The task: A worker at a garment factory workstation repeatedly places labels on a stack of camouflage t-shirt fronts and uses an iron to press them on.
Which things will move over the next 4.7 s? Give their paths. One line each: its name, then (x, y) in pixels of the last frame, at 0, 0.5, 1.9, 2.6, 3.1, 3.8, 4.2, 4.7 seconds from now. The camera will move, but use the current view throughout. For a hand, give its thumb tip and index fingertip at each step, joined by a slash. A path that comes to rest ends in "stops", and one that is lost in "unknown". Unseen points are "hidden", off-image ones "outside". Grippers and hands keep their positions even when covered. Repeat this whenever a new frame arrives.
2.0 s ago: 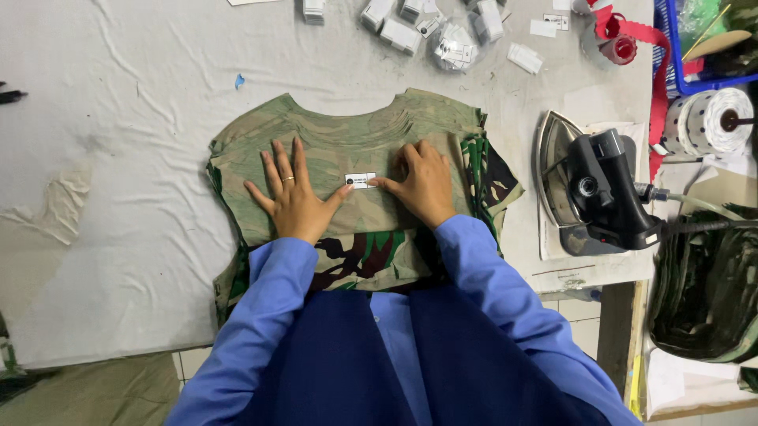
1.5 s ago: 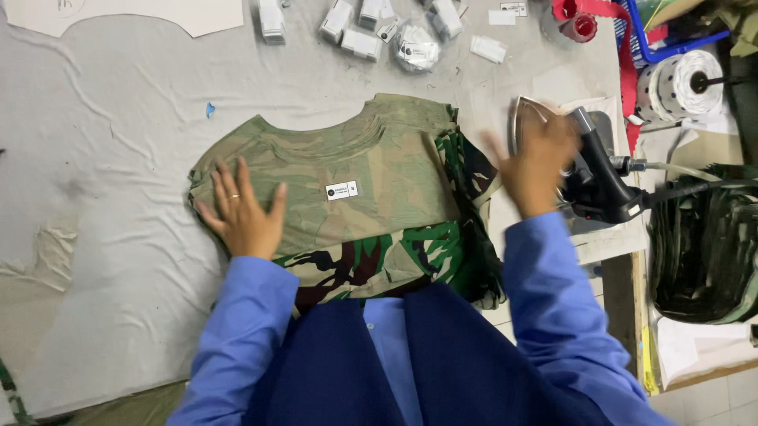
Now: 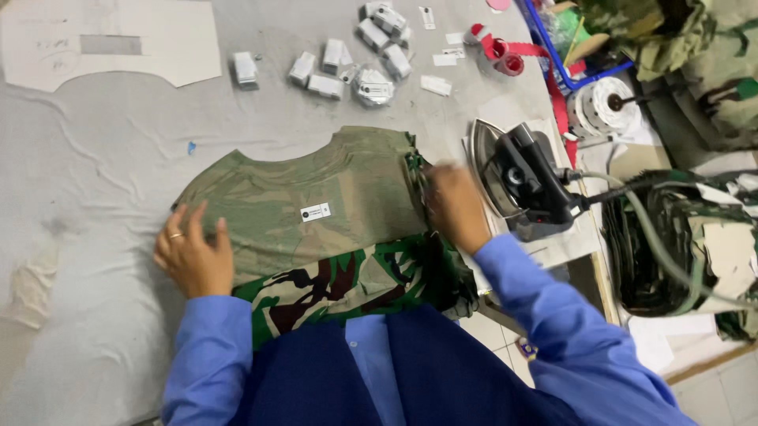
small white label: hidden hidden hidden hidden (380, 79) (312, 211) stops
camouflage t-shirt panel: (343, 284) (335, 280) (311, 216) stops
left hand: (222, 226)/(204, 207) (339, 294)/(333, 282) (246, 199)/(227, 174) (266, 219)/(243, 188) (267, 217)/(241, 186) (299, 219)/(241, 193) (299, 221)/(242, 192) (237, 217)/(208, 194)
right hand: (428, 196)/(428, 169) (354, 284)/(354, 275) (362, 170)/(368, 142) (382, 103)/(380, 94) (379, 84)/(385, 76) (322, 214)/(345, 197) (323, 215)/(345, 198) (505, 144)/(534, 127)

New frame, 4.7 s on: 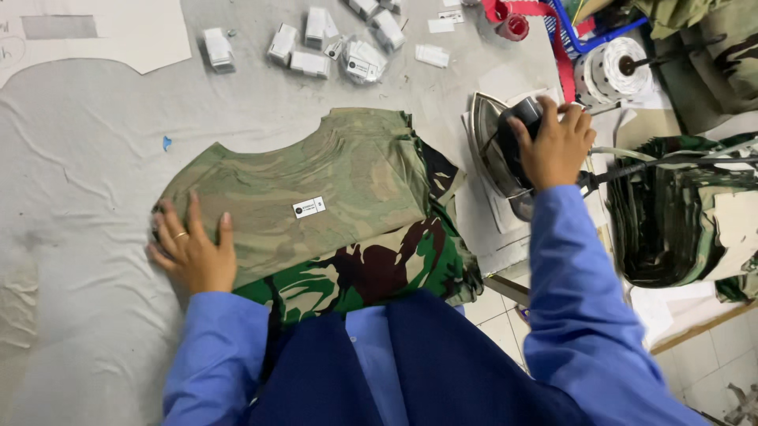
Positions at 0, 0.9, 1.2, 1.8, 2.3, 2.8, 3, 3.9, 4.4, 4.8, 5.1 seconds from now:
black steam iron: (521, 151) (369, 185) (511, 154) (523, 157) stops
small white label: hidden hidden hidden hidden hidden hidden hidden (366, 65) (327, 206) (307, 203) (307, 202)
camouflage t-shirt panel: (349, 275) (349, 275) (349, 275) (326, 294) (338, 294) (306, 215) (307, 219) (298, 222) stops
left hand: (228, 220)/(193, 197) (199, 205)/(188, 205) (200, 207)/(188, 205) (363, 317)/(341, 298) (285, 309)/(283, 305) (212, 200)/(194, 203) (199, 205)/(183, 209) (263, 218)/(228, 190) (266, 220)/(218, 200) (292, 215)/(227, 188) (292, 218)/(228, 188)
right hand: (510, 122)/(542, 102) (359, 185)/(380, 157) (503, 115)/(523, 116) (353, 298)/(355, 292) (405, 265)/(389, 253) (378, 151)/(384, 144) (379, 143)/(381, 139) (371, 66)/(371, 58) (331, 206)/(349, 181) (315, 206)/(337, 182) (319, 206)/(342, 183)

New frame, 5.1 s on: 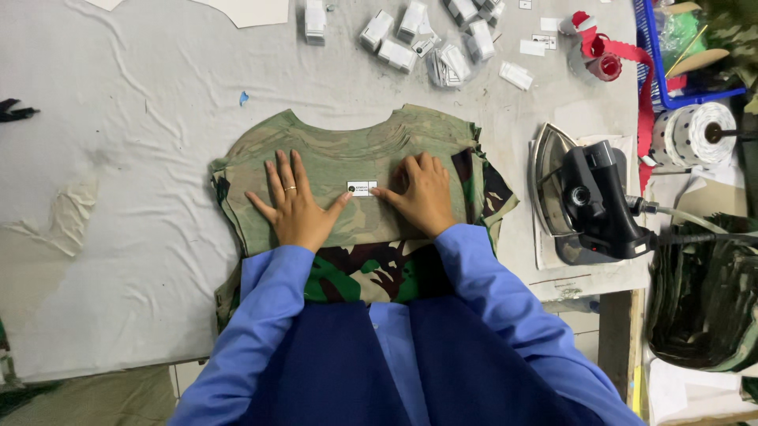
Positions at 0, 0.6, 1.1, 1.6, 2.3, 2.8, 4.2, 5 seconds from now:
black steam iron: (586, 196) (586, 196) (579, 192) (344, 188) (588, 202) (600, 207) stops
camouflage t-shirt panel: (367, 272) (367, 272) (367, 272) (367, 272) (367, 272) (369, 278) (381, 285) (372, 273)
left hand: (346, 199)/(295, 155) (347, 200)/(296, 154) (264, 163)/(251, 150) (262, 165)/(252, 154) (260, 170)/(250, 156) (383, 298)/(375, 279) (351, 294)/(336, 290) (269, 268)/(270, 271)
right hand: (375, 195)/(403, 179) (377, 195)/(403, 180) (579, 155)/(606, 128) (309, 206)/(297, 172) (572, 168)/(635, 133) (388, 274)/(389, 273) (435, 278)/(440, 269) (466, 273)/(468, 261)

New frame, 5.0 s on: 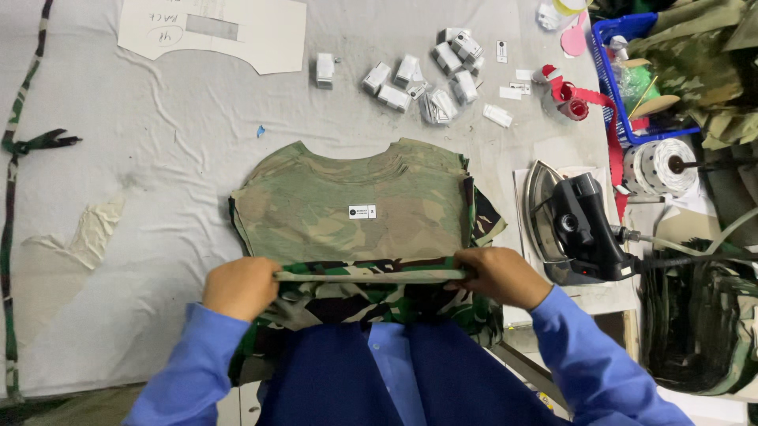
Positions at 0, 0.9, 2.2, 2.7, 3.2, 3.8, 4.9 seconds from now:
small white label: hidden hidden hidden (433, 104) (429, 105) (398, 148) (355, 211)
camouflage t-shirt panel: (370, 284) (355, 210) (340, 218) stops
left hand: (274, 280)/(274, 284) (314, 203)/(311, 176) unknown
right hand: (458, 285)/(459, 273) (414, 177)/(420, 165) (428, 100)/(443, 94) (438, 114)/(439, 103) (438, 113)/(441, 107) (406, 161)/(407, 145) (366, 216)/(391, 202)

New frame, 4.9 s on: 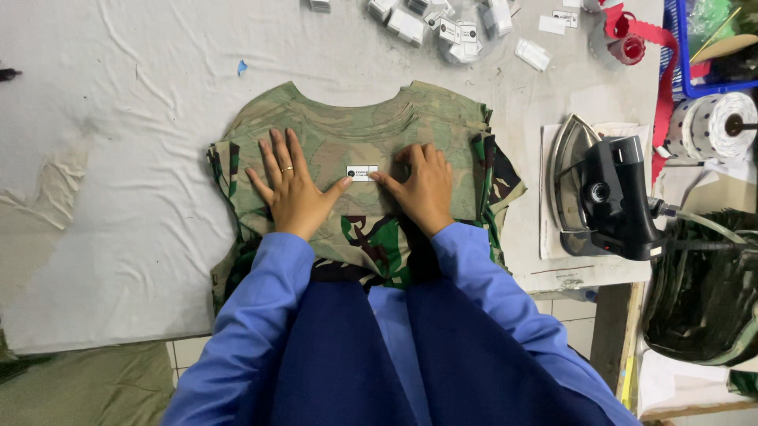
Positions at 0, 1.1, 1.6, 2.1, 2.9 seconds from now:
black steam iron: (605, 193) (384, 177) (545, 187) (606, 204) (606, 204)
camouflage t-shirt panel: (373, 251) (373, 251) (373, 251) (368, 252) (360, 185)
left hand: (347, 184)/(289, 132) (232, 151)/(203, 126) (254, 166)/(236, 144) (327, 223)/(318, 215) (285, 159)/(263, 154)
right hand: (373, 178)/(402, 162) (343, 203)/(341, 163) (526, 147)/(547, 132) (425, 211)/(435, 190) (452, 153)/(452, 146)

